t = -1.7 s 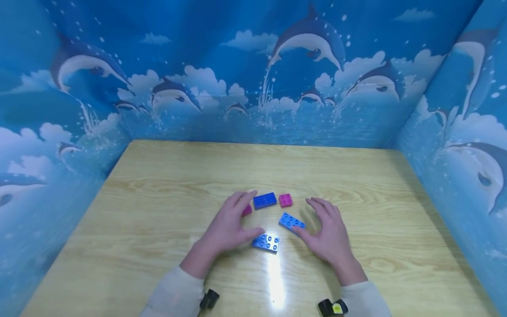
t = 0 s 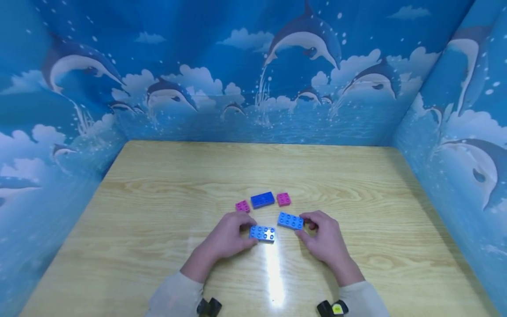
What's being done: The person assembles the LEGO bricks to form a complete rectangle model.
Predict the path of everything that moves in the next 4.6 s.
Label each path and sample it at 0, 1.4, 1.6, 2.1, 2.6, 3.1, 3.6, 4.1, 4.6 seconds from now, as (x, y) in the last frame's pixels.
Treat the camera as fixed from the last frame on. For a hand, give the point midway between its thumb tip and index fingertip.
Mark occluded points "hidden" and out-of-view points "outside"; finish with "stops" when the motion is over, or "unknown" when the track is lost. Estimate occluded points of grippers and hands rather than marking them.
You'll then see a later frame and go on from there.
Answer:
light blue 2x4 brick: (262, 233) (260, 222) stops
dark blue 2x4 brick: (262, 200) (262, 200) (262, 200) (262, 200) (262, 200) (262, 199) (262, 198) (267, 198) (269, 208)
left hand: (257, 234) (256, 222) (256, 222) (256, 220) (254, 200) (255, 202) (256, 200) (260, 201) (262, 210)

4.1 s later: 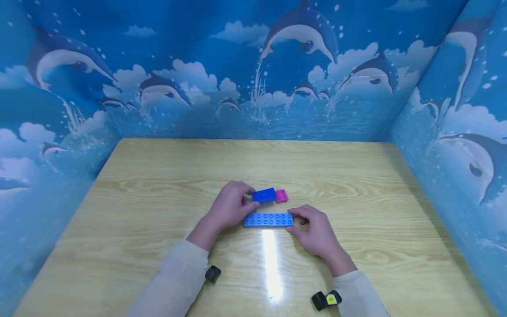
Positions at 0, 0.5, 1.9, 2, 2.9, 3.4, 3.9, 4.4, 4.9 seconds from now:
dark blue 2x4 brick: (264, 195) (266, 206) (268, 217) (268, 217) (268, 217) (268, 218) (267, 216) stops
left hand: (257, 199) (259, 207) (260, 218) (261, 218) (260, 218) (260, 219) (258, 217) (255, 215) (252, 215)
right hand: (287, 220) (287, 220) (285, 218) (283, 216) (275, 218) (275, 219) (274, 217) stops

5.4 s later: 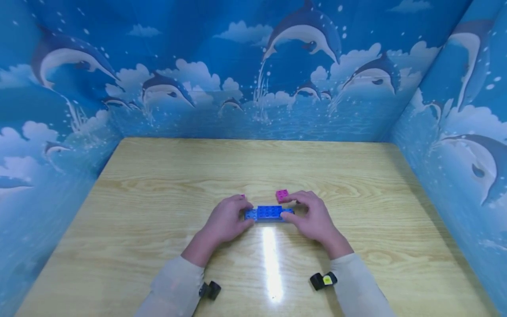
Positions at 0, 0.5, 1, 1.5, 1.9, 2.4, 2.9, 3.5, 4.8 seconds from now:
pink 2x2 brick: (282, 195) (282, 195) (282, 195) (283, 196) (285, 195) (288, 199) (291, 205) (290, 210) (290, 211)
right hand: (281, 207) (286, 197) (284, 195) (283, 195) (285, 195) (289, 198) (291, 205) (290, 211) (287, 213)

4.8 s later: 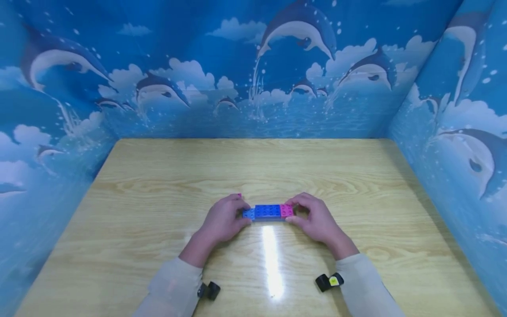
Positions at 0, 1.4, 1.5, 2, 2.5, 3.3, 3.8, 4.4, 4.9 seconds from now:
pink 2x2 brick: (239, 195) (236, 200) (236, 200) (236, 200) (240, 199) (247, 210) stops
left hand: (250, 216) (237, 201) (236, 201) (236, 199) (240, 200) (247, 211) stops

